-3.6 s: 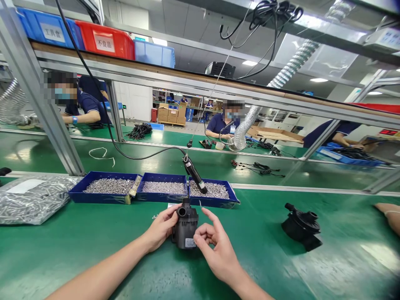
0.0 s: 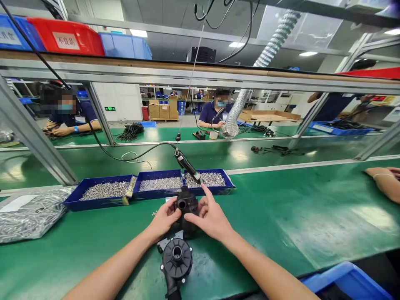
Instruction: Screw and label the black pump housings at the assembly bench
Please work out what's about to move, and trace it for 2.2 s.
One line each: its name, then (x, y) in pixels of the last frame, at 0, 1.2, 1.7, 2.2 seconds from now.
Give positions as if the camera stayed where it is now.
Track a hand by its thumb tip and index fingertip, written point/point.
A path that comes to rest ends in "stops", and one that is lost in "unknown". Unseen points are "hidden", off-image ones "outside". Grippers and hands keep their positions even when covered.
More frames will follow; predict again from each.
right hand: (187, 215)/(201, 185) (192, 216)/(198, 222) (192, 217)/(198, 224) (188, 225)/(197, 193)

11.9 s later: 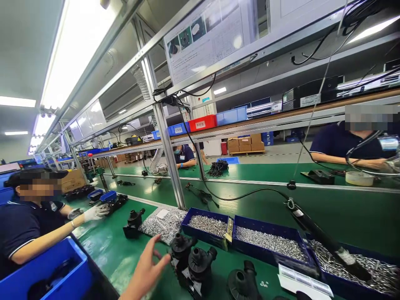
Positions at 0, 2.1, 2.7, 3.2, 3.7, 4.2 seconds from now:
black pump housing with bracket: (133, 223) (155, 253) (185, 250) stops
left hand: (165, 251)/(159, 236) (161, 244)/(158, 233) (214, 221)/(209, 220) (220, 234)/(216, 230) (219, 226)/(214, 224) (224, 234)/(219, 230)

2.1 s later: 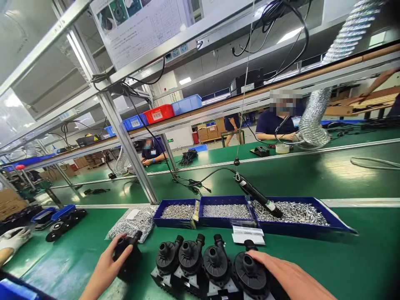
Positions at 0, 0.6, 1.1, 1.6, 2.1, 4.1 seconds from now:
black pump housing with white label: (252, 276) (251, 270) (251, 265) (248, 268) (248, 267) outside
black pump housing with bracket: (127, 255) (158, 241) stops
left hand: (132, 243)/(129, 234) (184, 206)/(180, 206) (191, 216)/(187, 214) (190, 209)/(185, 209) (194, 215)/(190, 212) unknown

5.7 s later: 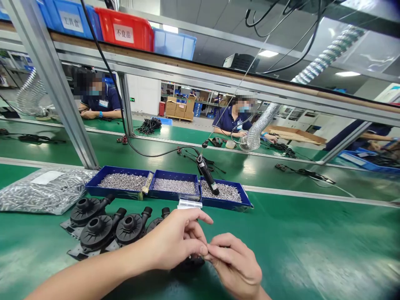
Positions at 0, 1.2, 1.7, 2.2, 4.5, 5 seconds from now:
black pump housing with white label: (188, 262) hidden (196, 246) (196, 246) hidden (201, 239)
small silver screws: (207, 250) hidden hidden hidden (147, 178) (173, 192)
right hand: (209, 253)/(205, 252) (217, 251)/(206, 246) (214, 234)/(212, 238) (214, 243)/(204, 225) unknown

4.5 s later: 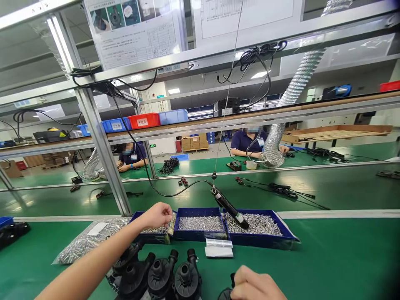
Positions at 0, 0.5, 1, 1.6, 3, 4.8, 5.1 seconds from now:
small silver screws: (170, 218) (188, 228) (196, 230) (188, 242) (181, 239) hidden hidden
left hand: (176, 219)/(171, 220) (193, 227)/(189, 232) (197, 225)/(195, 233) (187, 238)/(184, 252) (177, 235)/(178, 245) unknown

